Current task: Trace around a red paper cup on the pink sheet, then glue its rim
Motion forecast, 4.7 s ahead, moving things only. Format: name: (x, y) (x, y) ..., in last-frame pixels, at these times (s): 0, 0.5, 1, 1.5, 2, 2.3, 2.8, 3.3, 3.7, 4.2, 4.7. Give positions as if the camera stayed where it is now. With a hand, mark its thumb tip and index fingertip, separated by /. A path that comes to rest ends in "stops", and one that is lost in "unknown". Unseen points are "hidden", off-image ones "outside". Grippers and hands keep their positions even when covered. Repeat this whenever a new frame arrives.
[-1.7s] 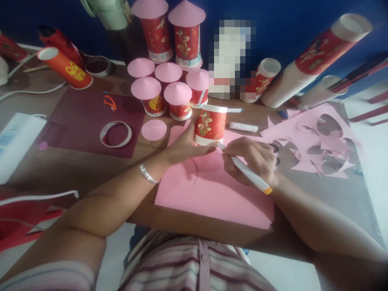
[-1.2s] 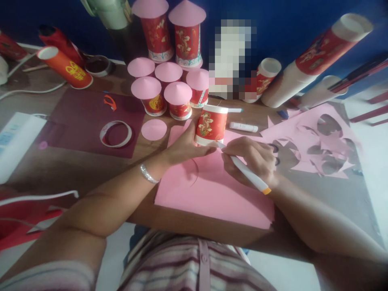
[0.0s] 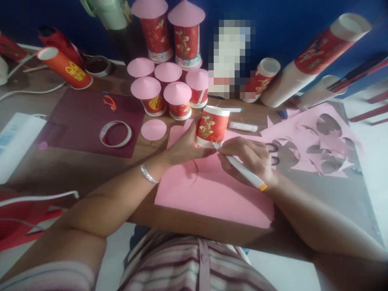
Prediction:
red paper cup with gold pattern: (213, 127) (211, 126) (210, 125) (210, 125) (210, 125) (210, 125) (210, 125) (209, 123) (206, 118) (208, 123) (210, 127)
white pen with orange end: (241, 168) (243, 169) (244, 170) (245, 170) (244, 168) (245, 169) (244, 170) (248, 170) (251, 164) (247, 168) (246, 167)
left hand: (223, 153)/(215, 116) (222, 150)/(212, 114) (220, 149)/(211, 115) (221, 147)/(212, 115) (221, 147)/(212, 116) (220, 147)/(212, 117) (220, 148)/(211, 115) (215, 147)/(213, 116) (212, 142)/(216, 116) (219, 149)/(214, 118) (219, 151)/(214, 122)
right hand: (223, 152)/(218, 155) (226, 150)/(222, 155) (226, 151)/(222, 158) (227, 150)/(223, 157) (225, 149)/(224, 156) (226, 149)/(223, 155) (226, 149)/(222, 155) (227, 150)/(225, 154) (228, 149)/(227, 147) (223, 155)/(223, 150) (223, 154)/(221, 147)

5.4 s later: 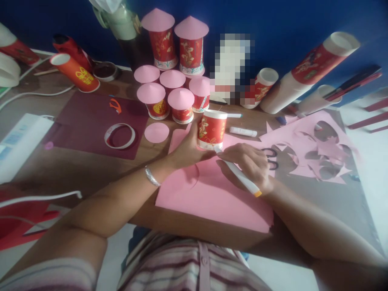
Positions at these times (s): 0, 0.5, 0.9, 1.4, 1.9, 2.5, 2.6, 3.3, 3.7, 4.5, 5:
white pen with orange end: (238, 174) (235, 174) (235, 174) (237, 173) (243, 166) (258, 157) (255, 158) (251, 162) (257, 160) (249, 164) (248, 165)
left hand: (224, 155)/(211, 114) (222, 153)/(210, 113) (225, 154)/(212, 114) (225, 156)/(211, 114) (225, 163)/(213, 113) (221, 151)/(212, 114) (222, 151)/(212, 117) (221, 151)/(211, 121) (223, 145)/(213, 120) (223, 146)/(216, 123) (223, 147)/(214, 118)
right hand: (221, 160)/(218, 158) (217, 161)/(215, 160) (217, 160)/(216, 158) (220, 160)/(217, 161) (222, 156)/(221, 161) (233, 151)/(231, 150) (230, 155)/(229, 153) (227, 158)/(225, 154) (231, 151)/(233, 146) (225, 155)/(226, 152) (226, 154)/(226, 153)

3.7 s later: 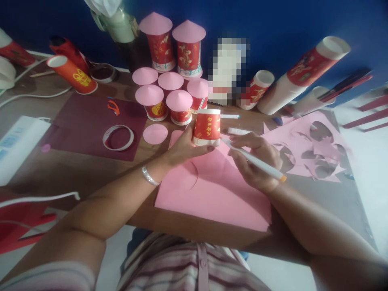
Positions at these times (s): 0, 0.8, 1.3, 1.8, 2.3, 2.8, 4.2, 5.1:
white pen with orange end: (254, 160) (246, 164) (246, 166) (244, 166) stops
right hand: (229, 152)/(231, 147) (223, 156)/(224, 152) (224, 155)/(224, 154) (224, 156)/(223, 155) stops

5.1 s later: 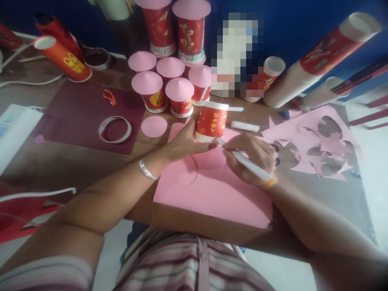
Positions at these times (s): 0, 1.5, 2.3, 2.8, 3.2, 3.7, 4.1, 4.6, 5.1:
right hand: (224, 150)/(223, 150) (225, 147)/(224, 147) (226, 148)/(224, 148) (230, 143)/(227, 145) (228, 145)/(226, 148) (226, 147)/(227, 150) (230, 143)/(229, 148) (229, 145)/(226, 151) (226, 146)/(225, 151)

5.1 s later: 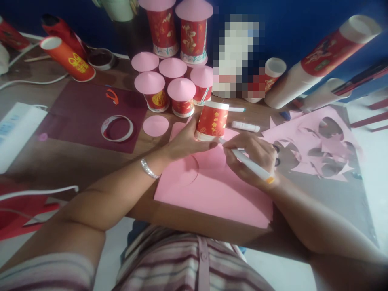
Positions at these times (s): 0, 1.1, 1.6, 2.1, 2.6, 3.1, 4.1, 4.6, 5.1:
red paper cup with gold pattern: (213, 121) (214, 124) (215, 125) (217, 127) (217, 128) (213, 124) (213, 123) stops
white pen with orange end: (247, 162) (247, 163) (247, 162) (253, 150) (252, 145) (270, 139) (241, 144) (240, 142) (252, 165)
left hand: (223, 143)/(213, 114) (224, 145)/(214, 114) (225, 149)/(216, 114) (225, 154)/(217, 116) (224, 148)/(221, 125) (213, 124)/(217, 119) (222, 142)/(218, 114) (224, 145)/(223, 118) (222, 145)/(217, 117)
right hand: (227, 146)/(226, 150) (225, 148)/(224, 152) (225, 149)/(223, 154) (227, 146)/(227, 152) (226, 146)/(228, 153) (243, 134)/(242, 140) (220, 146)/(226, 132) (220, 145)/(225, 129) (228, 152)/(227, 150)

